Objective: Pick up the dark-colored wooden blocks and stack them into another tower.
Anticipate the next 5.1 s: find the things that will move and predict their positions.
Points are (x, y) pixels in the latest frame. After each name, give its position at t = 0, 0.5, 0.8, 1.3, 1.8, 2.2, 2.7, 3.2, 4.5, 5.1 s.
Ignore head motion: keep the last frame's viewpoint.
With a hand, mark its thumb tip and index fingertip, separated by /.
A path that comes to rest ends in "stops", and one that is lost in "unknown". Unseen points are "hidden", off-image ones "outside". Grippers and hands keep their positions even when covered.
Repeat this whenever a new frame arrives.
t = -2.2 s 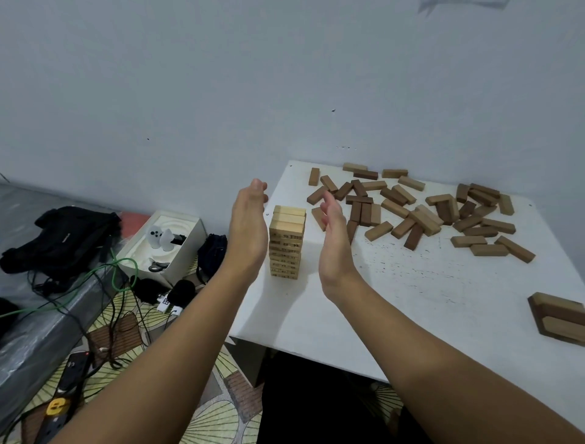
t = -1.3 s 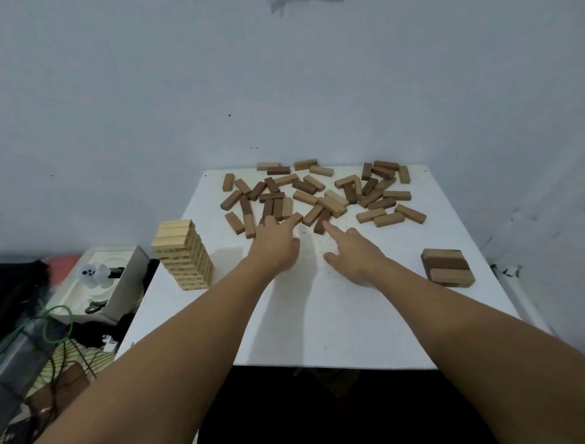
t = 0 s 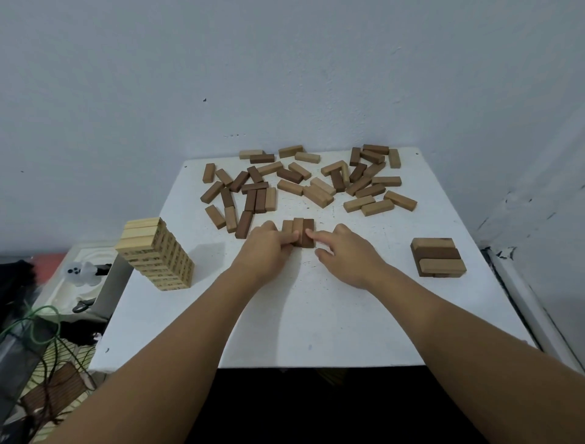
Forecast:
row of three wooden blocks, two tan and one dark brown: (298, 232) (305, 268) (305, 267) (307, 273) (309, 277) (312, 278) (366, 249) (440, 250) stops
left hand: (292, 239)/(301, 231) (301, 289)/(301, 261) (303, 287)/(293, 243) (308, 296)/(303, 258) (310, 296)/(304, 261) (310, 301)/(307, 262) (365, 273)/(363, 229) (446, 274)/(437, 230) (442, 279)/(425, 237) (438, 277)/(427, 240)
right hand: (317, 245)/(307, 226) (316, 285)/(317, 257) (315, 283)/(322, 243) (315, 290)/(320, 249) (315, 295)/(315, 253) (315, 299)/(313, 254) (373, 270)/(369, 226) (449, 269)/(442, 226) (454, 274)/(445, 230) (453, 273)/(446, 233)

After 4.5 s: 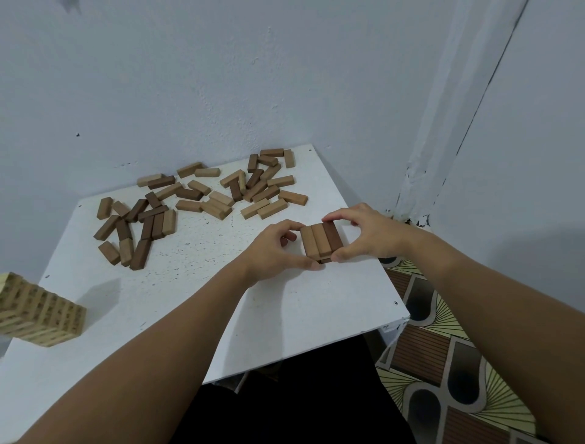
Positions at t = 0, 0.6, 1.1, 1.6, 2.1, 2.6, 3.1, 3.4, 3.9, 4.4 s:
row of three tan wooden blocks: (272, 207) (272, 207) (272, 207) (272, 207) (267, 210) (225, 243) (210, 272) stops
left hand: (321, 264)/(308, 228) (319, 264)/(309, 231) (320, 266)/(304, 223) (245, 220)/(241, 213) (261, 213)/(262, 210) (227, 252)/(214, 254) (205, 281)/(197, 281) (203, 281)/(198, 280) (224, 292)/(203, 268) (221, 290)/(199, 264)
right hand: (332, 257)/(323, 218) (330, 257)/(322, 221) (327, 255)/(323, 210) (291, 210)/(285, 200) (283, 206)/(282, 213) (237, 242)/(237, 239) (219, 285)/(217, 265) (222, 277)/(219, 257) (232, 261)/(227, 253) (236, 265)/(231, 249)

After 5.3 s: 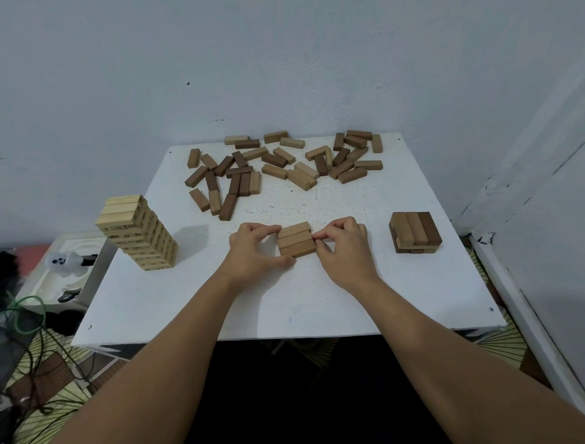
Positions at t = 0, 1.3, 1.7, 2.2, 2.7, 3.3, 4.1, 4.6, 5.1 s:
row of three tan wooden blocks: (296, 240) (294, 239) (295, 239) (295, 239) (294, 239) (293, 239) (295, 240) (310, 225) (409, 214)
left hand: (292, 255)/(280, 224) (290, 256)/(274, 218) (290, 257)/(276, 222) (289, 256)/(276, 221) (287, 259)/(273, 244) (288, 258)/(273, 245) (291, 257)/(284, 227) (309, 247)/(298, 208) (403, 231)/(396, 198)
right hand: (318, 238)/(312, 233) (312, 246)/(318, 214) (324, 237)/(317, 232) (319, 240)/(315, 230) (309, 243)/(314, 235) (308, 244)/(313, 237) (305, 254)/(306, 221) (325, 240)/(322, 203) (426, 232)/(422, 193)

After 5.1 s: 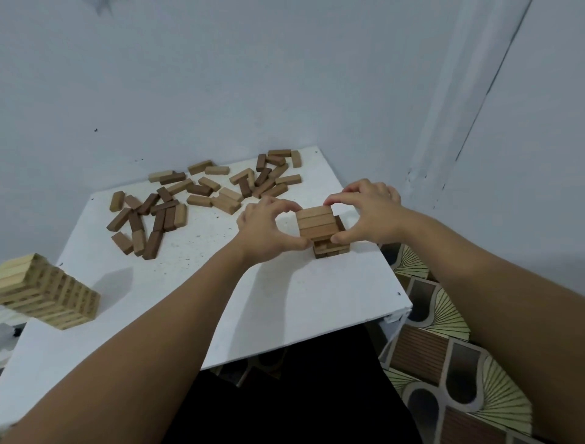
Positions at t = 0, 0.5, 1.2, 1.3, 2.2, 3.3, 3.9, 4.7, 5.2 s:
row of three tan wooden blocks: (316, 222) (327, 225) stops
row of three light brown wooden blocks: (228, 201) (228, 201) (228, 201) (228, 201) (228, 201) (228, 209) (226, 216) (229, 276) (228, 279)
left hand: (311, 239)/(302, 210) (322, 241)/(313, 214) (322, 249)/(312, 215) (321, 248)/(313, 215) (239, 216)/(233, 203) (223, 235)/(210, 207) (216, 227)/(211, 210) (218, 299)/(213, 270) (223, 299)/(218, 263)
right hand: (331, 236)/(323, 201) (342, 240)/(333, 206) (342, 240)/(333, 208) (342, 241)/(333, 208) (308, 197)/(301, 190) (244, 212)/(241, 207) (223, 217)/(226, 216) (228, 278)/(234, 268) (237, 293)/(230, 258)

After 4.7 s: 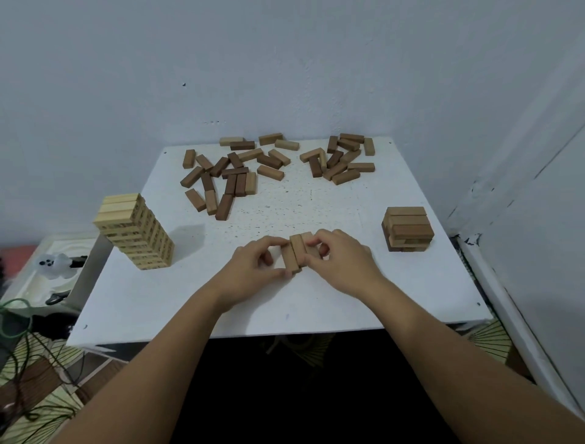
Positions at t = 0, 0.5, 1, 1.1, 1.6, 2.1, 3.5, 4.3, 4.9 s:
row of three light brown wooden blocks: (299, 251) (297, 253) (297, 260) (297, 262) (295, 265) (296, 265) (417, 214) stops
left hand: (293, 271)/(288, 242) (296, 272)/(291, 237) (295, 279)/(293, 245) (295, 281)/(293, 245) (296, 286)/(290, 241) (294, 285)/(290, 249) (415, 235)/(406, 198) (412, 237)/(405, 196) (404, 236)/(398, 202)
right hand: (304, 253)/(307, 245) (310, 270)/(304, 233) (306, 277)/(303, 241) (304, 277)/(302, 240) (303, 279)/(298, 240) (301, 280)/(299, 241) (421, 234)/(411, 195) (421, 233)/(412, 198) (424, 236)/(415, 200)

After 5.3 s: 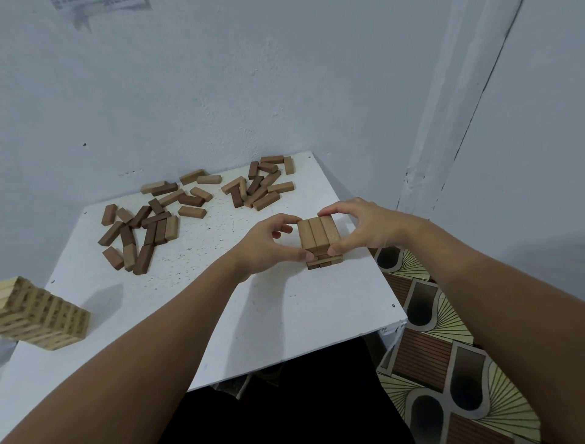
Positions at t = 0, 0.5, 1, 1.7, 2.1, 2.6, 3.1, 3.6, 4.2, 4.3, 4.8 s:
row of three medium brown wooden blocks: (261, 197) (261, 197) (261, 198) (250, 218) (220, 250) (213, 279) (212, 284) (210, 284) (213, 287) (212, 288) (208, 288)
left hand: (312, 255)/(302, 218) (238, 222)/(237, 213) (250, 206)/(252, 196) (242, 224)/(233, 229) (220, 259)/(200, 268) (205, 284)/(190, 289) (205, 297)/(198, 276) (206, 298)/(190, 274) (211, 304)/(204, 268) (210, 307)/(205, 271) (199, 315)/(183, 271)
right hand: (327, 253)/(318, 215) (287, 194)/(285, 194) (279, 204)/(273, 187) (262, 205)/(267, 212) (239, 243)/(239, 252) (221, 289)/(225, 274) (222, 295)/(221, 281) (223, 285)/(222, 266) (235, 283)/(233, 275) (235, 286)/(230, 273) (229, 291)/(224, 271)

